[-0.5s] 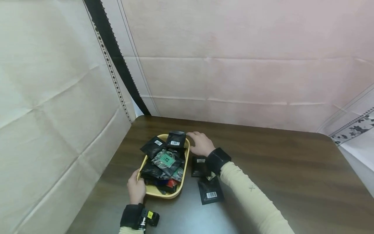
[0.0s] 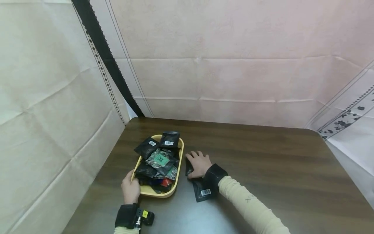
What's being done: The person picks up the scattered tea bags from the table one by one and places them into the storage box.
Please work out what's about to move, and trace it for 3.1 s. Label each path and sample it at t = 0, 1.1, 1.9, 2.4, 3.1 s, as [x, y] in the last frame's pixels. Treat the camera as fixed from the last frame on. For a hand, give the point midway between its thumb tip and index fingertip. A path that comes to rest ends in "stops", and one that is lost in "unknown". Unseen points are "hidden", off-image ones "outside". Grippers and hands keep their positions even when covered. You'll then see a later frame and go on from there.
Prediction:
black tea bag with barcode: [191, 167] [169, 153] [156, 162] stops
right hand: [186, 166] [168, 154] [159, 159] [200, 169] [208, 175]

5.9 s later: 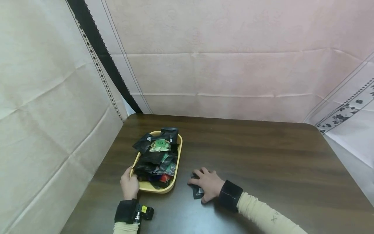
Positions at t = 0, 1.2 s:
black tea bag with barcode: [199, 188] [150, 154]
right hand: [193, 191] [144, 154]

